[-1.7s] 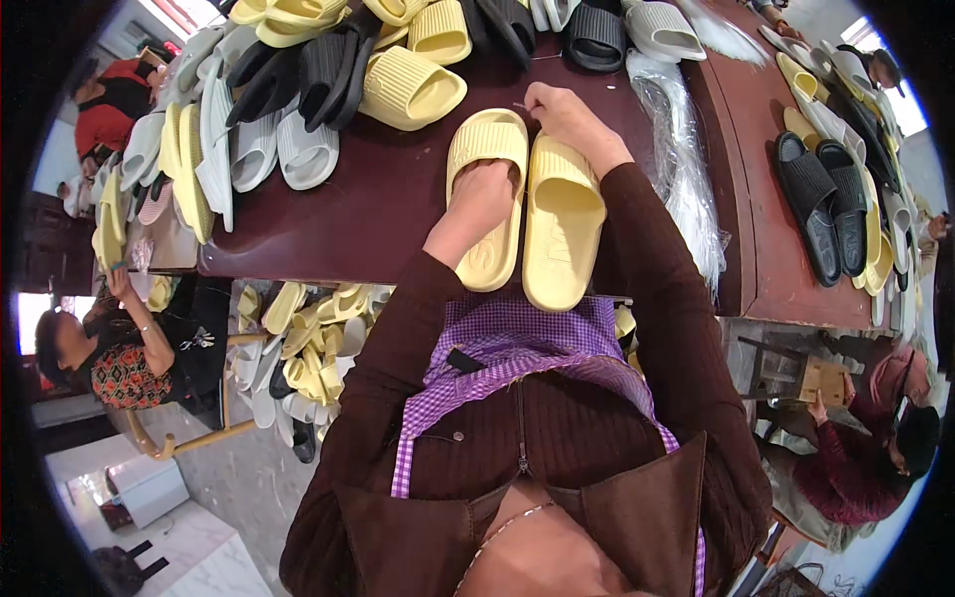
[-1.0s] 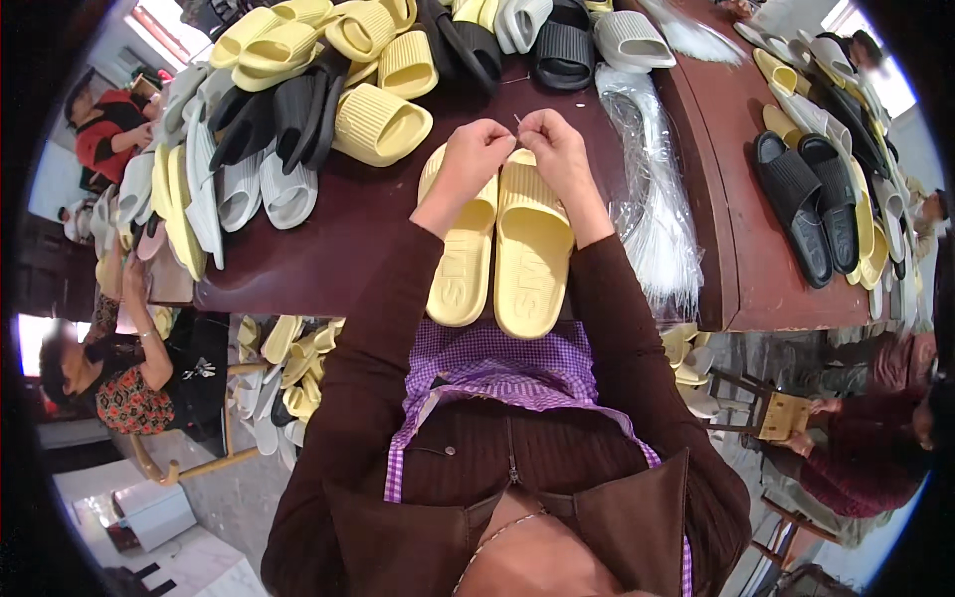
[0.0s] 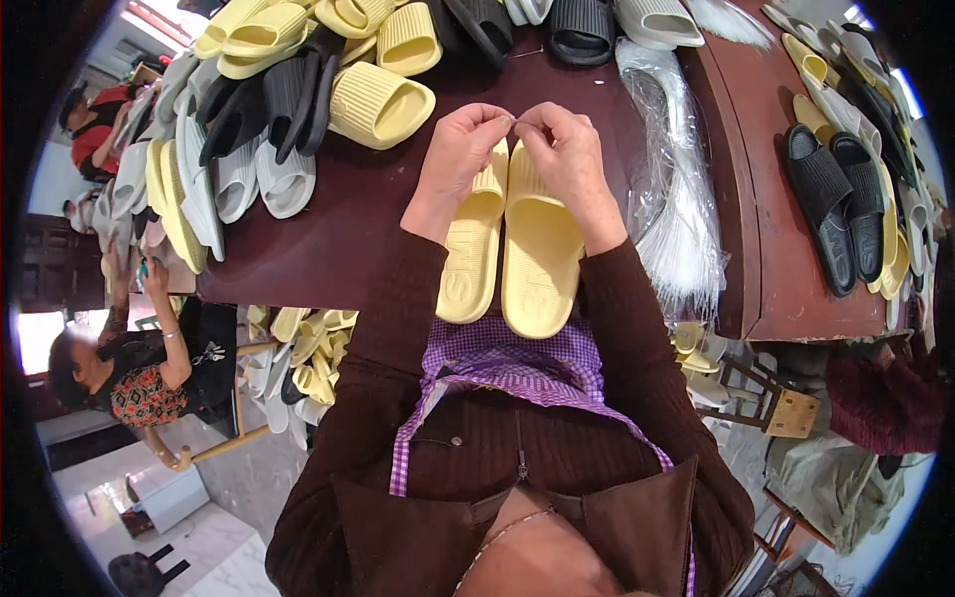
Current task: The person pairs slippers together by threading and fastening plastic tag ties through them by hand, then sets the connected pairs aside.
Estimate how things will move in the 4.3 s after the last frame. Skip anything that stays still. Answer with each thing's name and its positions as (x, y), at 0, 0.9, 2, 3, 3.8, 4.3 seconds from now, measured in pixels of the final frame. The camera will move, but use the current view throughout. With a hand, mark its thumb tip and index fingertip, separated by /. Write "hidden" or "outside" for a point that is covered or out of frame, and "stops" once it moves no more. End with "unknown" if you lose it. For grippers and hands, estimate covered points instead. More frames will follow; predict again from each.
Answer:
yellow slipper: (473, 236) (473, 236) (749, 100) (774, 123) stops
yellow slipper: (542, 242) (542, 242) (828, 72) (813, 84) (813, 84) hidden
yellow slipper: hidden hidden hidden (386, 109) (391, 205) (383, 199)
yellow slipper: (379, 106) (379, 106) (379, 106) (436, 143) (501, 256) (500, 269)
left hand: (509, 119)/(512, 120) (485, 117)/(492, 109) (388, 147)/(395, 142) (440, 179)/(436, 163) (346, 196)/(365, 186) (320, 188)/(338, 173)
right hand: (525, 127)/(529, 126) (546, 131)/(549, 120) (808, 93)/(816, 97) (487, 201)/(493, 179) (560, 280)/(554, 254) (566, 299)/(562, 271)

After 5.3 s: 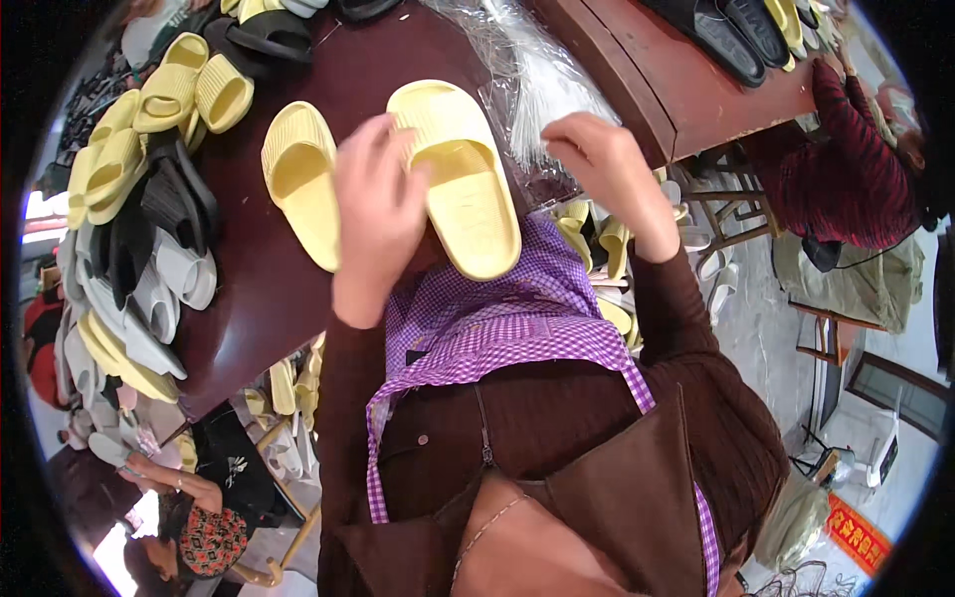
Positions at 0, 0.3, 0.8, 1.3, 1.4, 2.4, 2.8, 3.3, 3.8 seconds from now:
yellow slipper: (460, 176) (429, 175) (405, 172) (397, 169) stops
thin plastic tag tie: hidden hidden hidden hidden hidden (516, 200) (449, 146) (384, 259) (390, 204)
left hand: (414, 161)/(410, 124) (397, 148)/(409, 108) (389, 156)/(398, 112) (548, 204)/(563, 186) (546, 208)/(559, 194) (264, 223)/(282, 218) (402, 234)/(415, 236) (361, 294)/(365, 293) (388, 240)/(381, 245)
right hand: (555, 139)/(550, 126) (572, 161)/(559, 143) (565, 167)/(557, 153) (581, 249)/(580, 234) (600, 242)/(595, 227) (518, 143)/(506, 114) (439, 220)/(421, 209) (440, 214)/(438, 205) (418, 190)/(418, 180)

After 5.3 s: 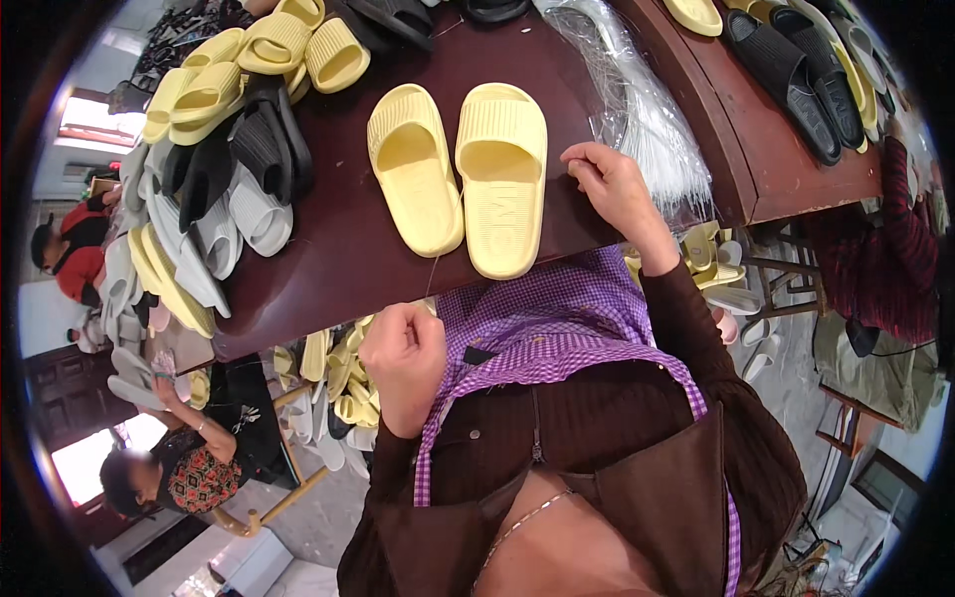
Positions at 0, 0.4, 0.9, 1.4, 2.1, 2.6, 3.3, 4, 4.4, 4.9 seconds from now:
yellow slipper: (413, 169) (413, 169) (413, 169) (413, 169) (413, 169) (413, 169) (415, 169) (410, 169) (415, 169) (420, 200)
thin plastic tag tie: (433, 276) (488, 196) hidden hidden (499, 61) (505, 55) (447, 49) (402, 68) (433, 73) (436, 72)
left hand: (424, 311)/(421, 324) (478, 221)/(470, 241) (512, 184)/(504, 199) (508, 179)/(501, 190) (486, 193)/(481, 194) (470, 210)/(464, 209) (437, 146)/(437, 144) (440, 148)/(439, 144) (433, 149)/(432, 141) (436, 89)/(439, 77)
right hand: (576, 162)/(569, 155) (557, 107)/(552, 101) (506, 82)/(516, 75) (497, 72)/(505, 64) (509, 62)/(513, 62) (510, 61)/(516, 64) (457, 57)/(457, 57) (415, 71)/(410, 69) (423, 56)/(422, 59) (446, 73)/(442, 72)

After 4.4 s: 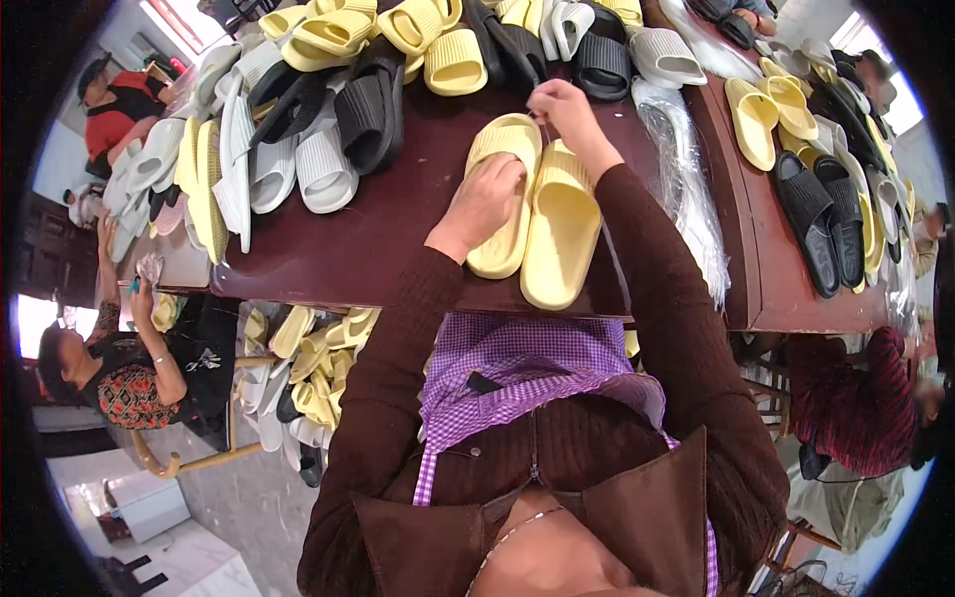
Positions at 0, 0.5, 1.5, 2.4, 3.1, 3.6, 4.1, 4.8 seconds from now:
yellow slipper: (503, 194) (511, 221) (511, 221) (511, 221) (511, 221) (511, 221) (511, 221) (573, 178)
yellow slipper: (563, 225) (563, 225) (563, 225) (563, 225) (563, 225) (563, 225) (565, 229) (634, 122)
thin plastic tag tie: (537, 119) (545, 121) (545, 128) (545, 130) (549, 140) (544, 144) hidden hidden
left hand: (514, 184)/(517, 177) (539, 135)/(543, 125) (538, 129)/(538, 132) (539, 132)/(537, 133) (542, 141)/(542, 141) (541, 145)/(542, 143) (451, 136)/(451, 129) (446, 143)/(454, 141)
right hand: (530, 101)/(528, 103) (554, 125)/(551, 123) (557, 141)/(556, 140) (555, 142)/(555, 144) (556, 144)/(555, 145) (551, 147)/(551, 147) (563, 185)/(564, 172) (631, 161)/(640, 160)

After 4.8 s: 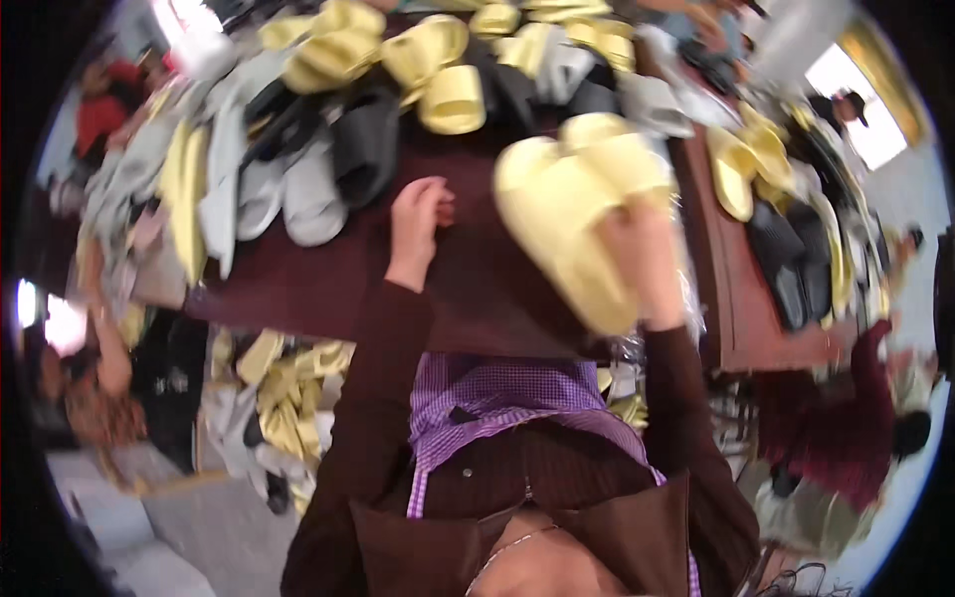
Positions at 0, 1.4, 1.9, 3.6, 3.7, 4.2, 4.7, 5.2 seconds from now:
yellow slipper: (564, 231) (804, 218) stops
yellow slipper: (627, 179) (827, 248) stops
black slipper: (360, 142) (488, 183) (456, 246) (477, 280) stops
black slipper: (385, 154) (508, 254) (535, 316) (562, 270) stops
left hand: (435, 184)/(442, 182) (497, 314)/(506, 309) (400, 242)/(416, 238) (467, 283)/(473, 268) (466, 281)/(472, 268) (413, 370)/(410, 361) (234, 389)/(225, 386) (410, 323)/(408, 308)
right hand: (618, 215)/(626, 213) (536, 286)/(529, 269) (588, 335)/(577, 310) (580, 307)/(577, 300) (579, 307)/(576, 301) (595, 322)/(592, 315) (647, 288)/(646, 276) (641, 299)/(639, 289)

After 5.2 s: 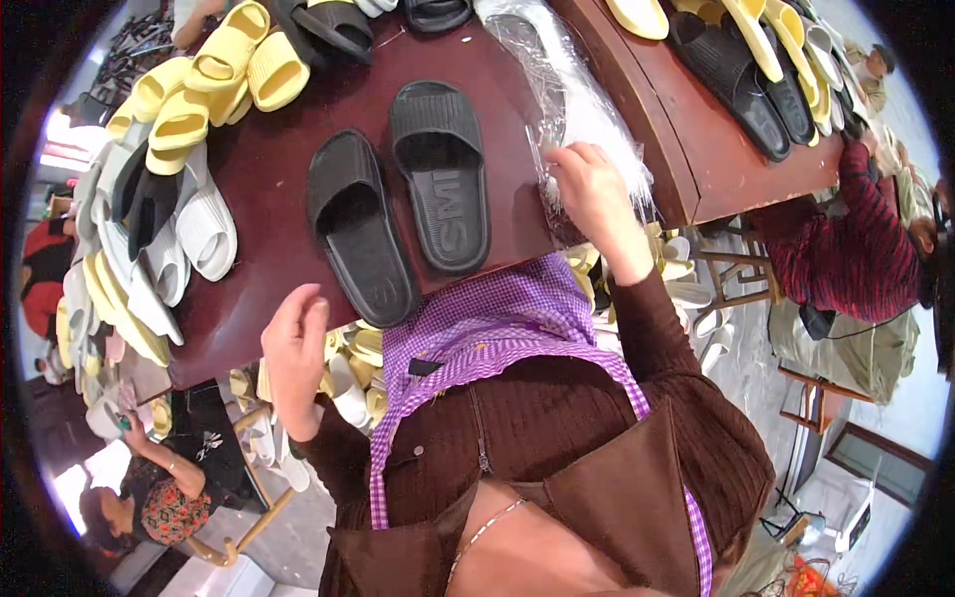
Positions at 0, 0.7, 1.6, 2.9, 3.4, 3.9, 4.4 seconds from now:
thin plastic tag tie: hidden (636, 238) (556, 306) (414, 252) (403, 225) (427, 215) (429, 229)
left hand: (313, 303)/(309, 288) (427, 282)/(429, 269) (526, 284)/(544, 270) (411, 333)/(411, 320) (397, 293)/(389, 283) (439, 257)/(434, 251) (440, 287)/(437, 286)
right hand: (559, 166)/(553, 155) (651, 247)/(662, 245) (576, 334)/(578, 331) (438, 198)/(436, 193) (446, 176)/(433, 161) (447, 208)/(432, 199) (441, 211)/(429, 208)

